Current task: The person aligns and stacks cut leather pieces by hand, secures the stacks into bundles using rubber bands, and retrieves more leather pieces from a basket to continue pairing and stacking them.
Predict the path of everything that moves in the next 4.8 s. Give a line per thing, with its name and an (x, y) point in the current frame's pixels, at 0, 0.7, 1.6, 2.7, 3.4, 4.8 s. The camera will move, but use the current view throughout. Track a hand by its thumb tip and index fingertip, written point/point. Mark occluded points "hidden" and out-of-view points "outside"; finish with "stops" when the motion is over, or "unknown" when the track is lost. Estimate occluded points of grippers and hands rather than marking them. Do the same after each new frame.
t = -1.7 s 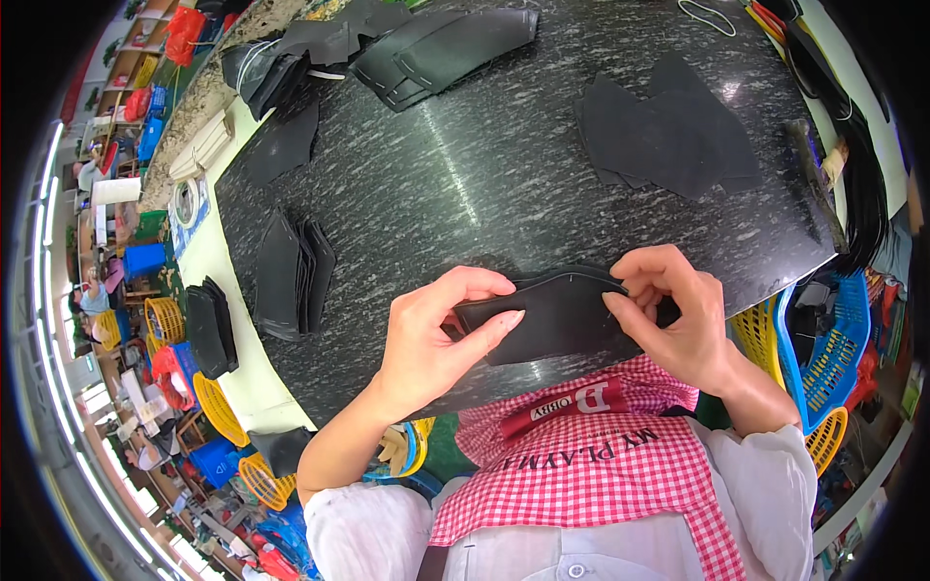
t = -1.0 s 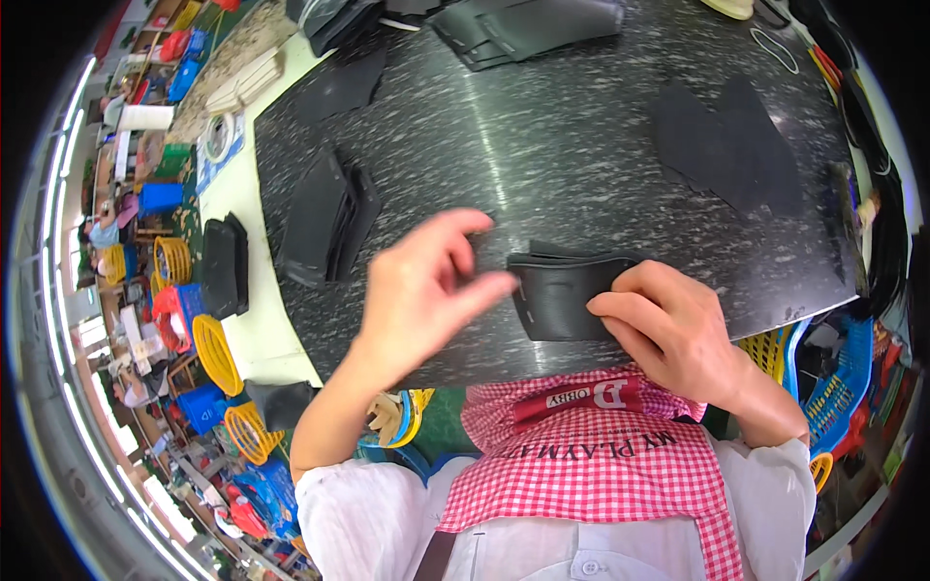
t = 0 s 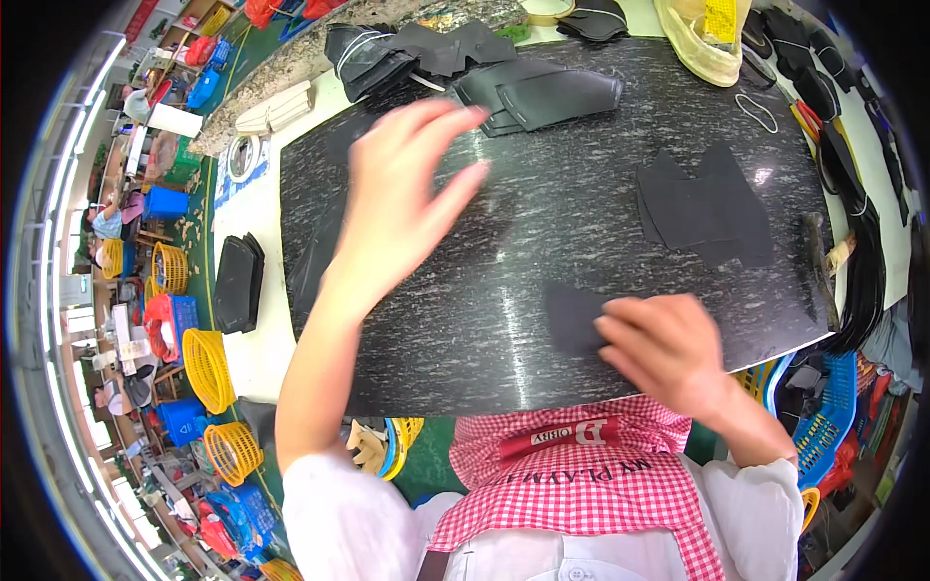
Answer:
stack of paired black leather pieces: (494, 320) (338, 258) stops
small stack of black leather pieces: (581, 317) (575, 341) (585, 334) (602, 333) (599, 332) (586, 321)
left hand: (468, 165)/(463, 110) (542, 346)/(546, 315) (569, 322)/(577, 296) (468, 55)/(471, 33) (549, 339)/(562, 293) (539, 190)/(527, 149)
right hand: (616, 349)/(614, 318) (641, 351)/(640, 328) (643, 336)/(642, 327) (718, 244)/(714, 221) (651, 346)/(653, 327) (653, 367)/(659, 311)

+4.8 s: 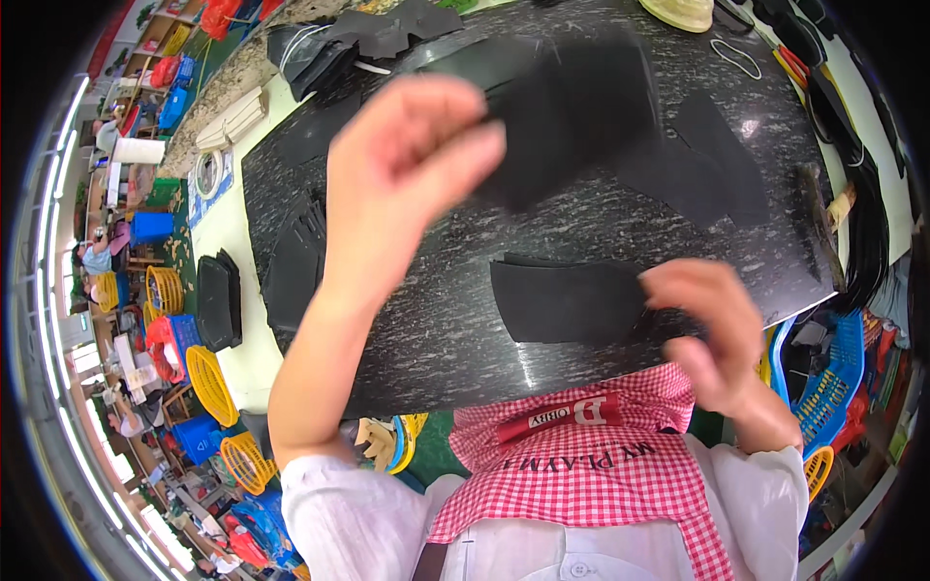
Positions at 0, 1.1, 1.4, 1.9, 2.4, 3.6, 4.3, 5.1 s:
glossy black leather piece: hidden (477, 70) (480, 65) (559, 374) (566, 314) (570, 306) (567, 297) hidden
left hand: (501, 159)/(483, 116) (457, 137)/(452, 122) (463, 76)/(449, 44) (515, 365)/(520, 335) (529, 302)/(524, 273) (530, 283)/(522, 259) (461, 64)/(440, 38) (465, 81)/(450, 51)
right hand: (650, 345)/(653, 282) (670, 259)/(669, 235) (702, 224)/(696, 193) (621, 372)/(624, 328) (630, 312)/(650, 292) (630, 297)/(645, 290) (609, 339)/(571, 315) (611, 353)/(599, 311)

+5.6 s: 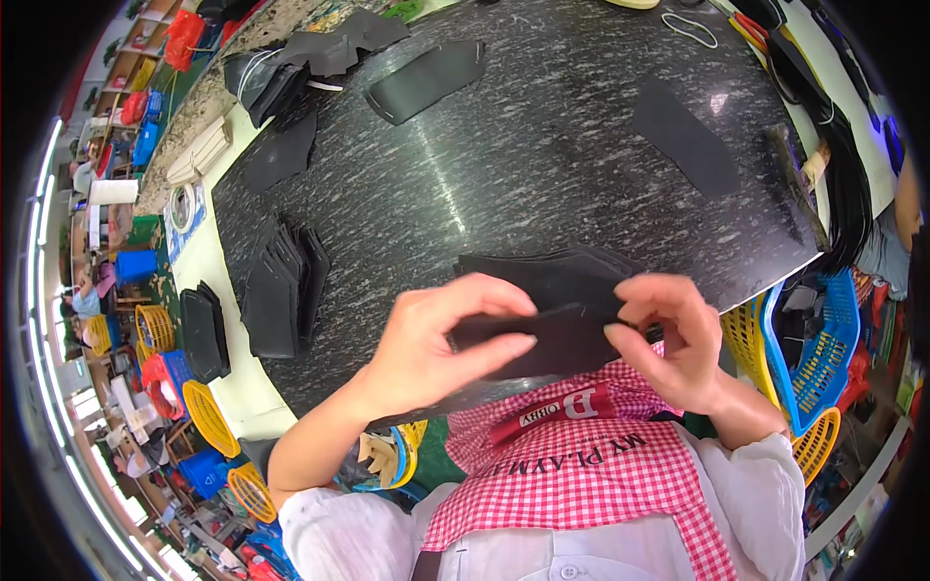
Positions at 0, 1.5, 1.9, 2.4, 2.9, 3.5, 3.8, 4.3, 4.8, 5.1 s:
stack of paired black leather pieces: (283, 290) (283, 290) (283, 290) (283, 290) (283, 290) (283, 290) (281, 289) (341, 293) (360, 309) (351, 317)
small stack of black leather pieces: (545, 279) (545, 279) (545, 279) (547, 296) (533, 291) (553, 322) hidden hidden hidden hidden
white rubber band: (690, 29) (690, 29) (690, 29) (690, 29) (690, 29) (690, 29) (680, 11) (677, 27) (596, 127) (424, 227)
matte grey lining piece: (686, 137) (642, 179) hidden hidden hidden hidden hidden hidden hidden hidden
glossy black leather piece: (424, 81) (409, 81) (538, 343) (545, 306) (529, 302) hidden hidden hidden hidden hidden
glossy black leather piece: (545, 343) (551, 296) hidden hidden hidden hidden hidden hidden hidden hidden
left hand: (515, 340)/(518, 303) (411, 78)/(400, 54) (508, 346)/(510, 310) (502, 291)/(486, 265) (447, 262)/(425, 232) (533, 346)/(527, 275) (279, 309)/(257, 254) (343, 351)/(300, 274) (368, 361)/(321, 295) (373, 367)/(308, 278)
right hand: (610, 329)/(622, 269) (666, 246)/(652, 222) (618, 316)/(613, 256) (603, 285)/(619, 255) (559, 326)/(552, 311) (694, 50)/(694, 36) (685, 38)/(695, 36) (678, 40)/(686, 39) (603, 83)/(587, 79) (474, 167)/(451, 165)

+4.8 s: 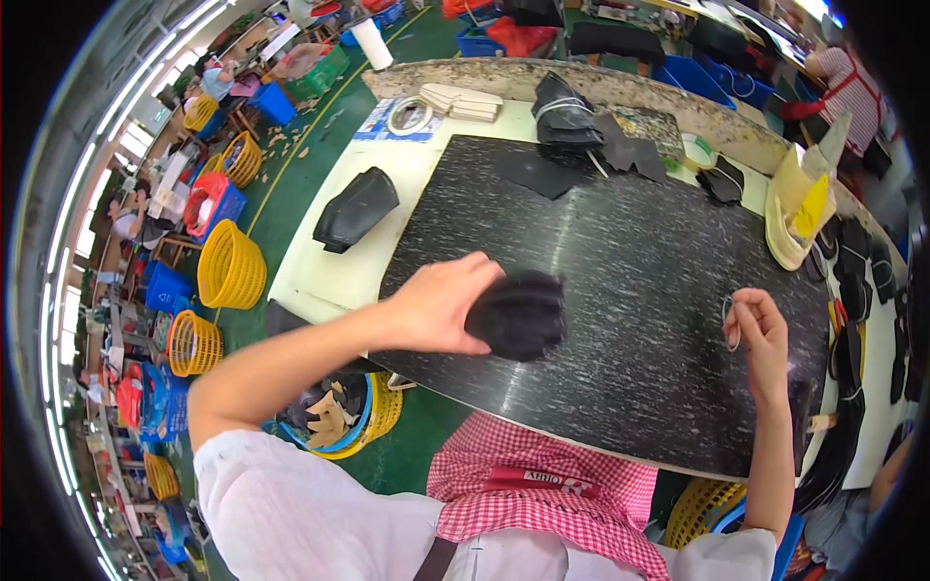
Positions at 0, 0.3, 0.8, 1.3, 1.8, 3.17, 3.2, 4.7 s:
stack of paired black leather pieces: (513, 314) (508, 314) (544, 306) (461, 262) (426, 268) (434, 258) (435, 258) (660, 358)
thick stack of black leather pieces: (356, 208) (356, 208) (356, 208) (356, 208) (385, 222) (441, 222) (443, 220) hidden
white rubber band: (729, 322) (630, 306) (519, 275) (431, 253) (425, 243) (419, 177) (406, 178) hidden
left hand: (480, 349)/(493, 281) (481, 356)/(505, 264) (536, 360)/(544, 291) (465, 288)/(456, 235) (387, 240)/(376, 210) (452, 257)/(453, 230) (456, 254)/(455, 228) (619, 314)/(635, 271)
right hand: (738, 302)/(731, 295) (656, 296)/(642, 284) (614, 297)/(587, 267) (482, 299)/(468, 280) (458, 263)/(453, 257) (479, 169)/(453, 137) (471, 170)/(444, 137) (626, 394)/(622, 298)

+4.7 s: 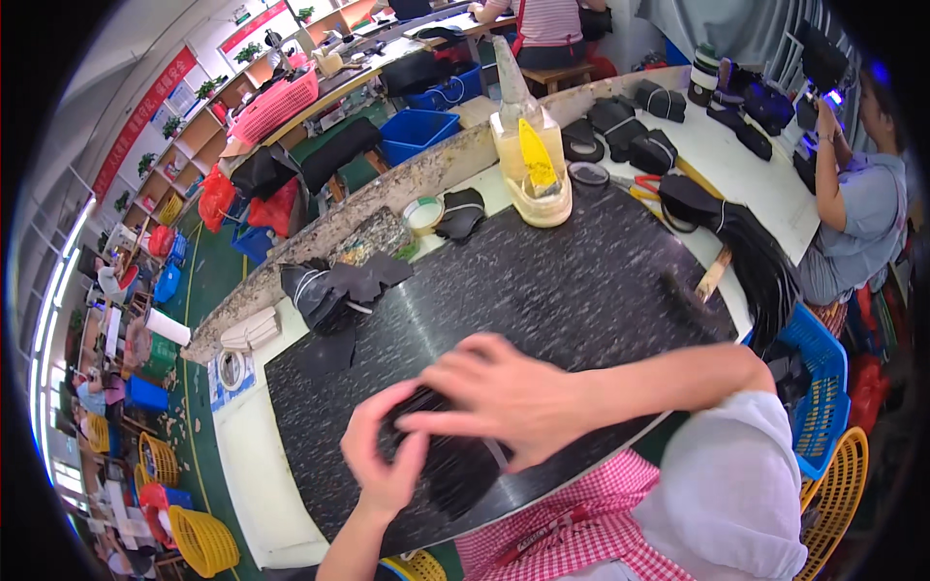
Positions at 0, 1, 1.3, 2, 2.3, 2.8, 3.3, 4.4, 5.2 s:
stack of paired black leather pieces: (450, 453) (603, 312) (603, 316) (641, 221) (612, 128) (533, 148) stops
black leather piece with white print: (328, 353) (328, 353) (328, 353) (328, 353) (342, 357) (302, 354) (260, 355) (248, 345) (248, 345)
bundle of black leather pieces: (315, 295) (315, 295) (315, 295) (315, 295) (315, 295) (315, 295) (315, 295) (357, 383) (395, 360)
white rubber band: hidden hidden hidden (307, 281) (307, 281) (307, 281) (307, 281) (364, 397) (500, 320)
left hand: (426, 427)/(410, 389) (580, 300)/(584, 295) (585, 306)/(584, 299) (381, 322)/(370, 287) (348, 376)/(333, 348) (290, 357)/(292, 343) (262, 356)/(254, 340) (381, 414)/(362, 343) (396, 386)/(374, 322)
right hand: (505, 454)/(412, 421) (644, 359)/(599, 344) (644, 361)/(598, 343) (682, 263)/(662, 198) (639, 146)/(615, 103) (403, 272)/(368, 261) (700, 479)/(654, 464) (401, 380)/(385, 377) (561, 330)/(518, 322)

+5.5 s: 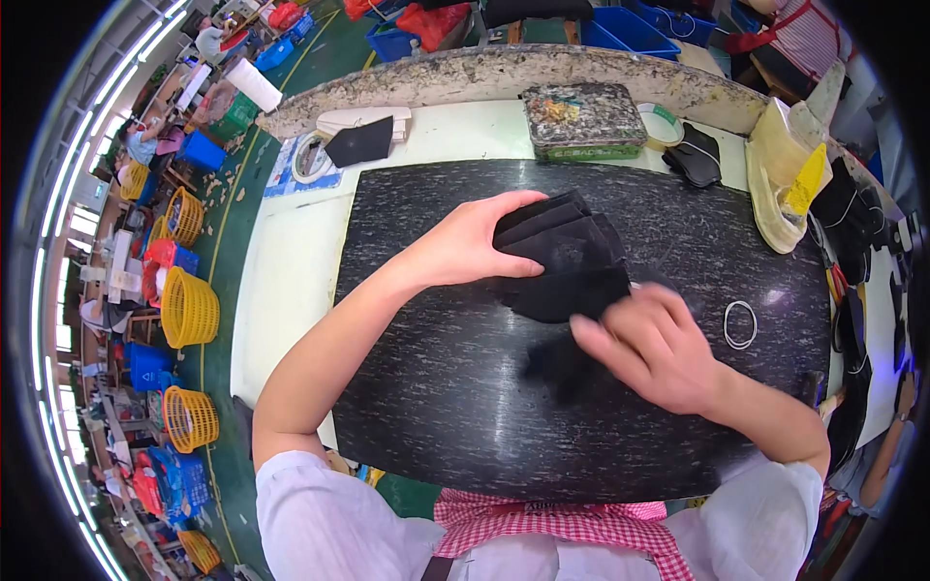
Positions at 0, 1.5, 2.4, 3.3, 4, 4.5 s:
bundle of black leather pieces: (561, 259) (583, 246) (583, 246) (583, 246) (583, 246) hidden
banded bundle of black lining pieces: hidden hidden hidden (278, 429) (316, 507) (458, 498)
left hand: (538, 278)/(546, 204) (360, 434)/(358, 428) (396, 487)/(394, 481) (278, 436)/(274, 439) (316, 510)/(291, 454) (482, 470)/(452, 435)
right hand: (613, 358)/(580, 328) (824, 285)/(824, 260) (282, 373)/(257, 358) (326, 294)/(308, 275) (332, 516)/(301, 511) (456, 517)/(446, 519)

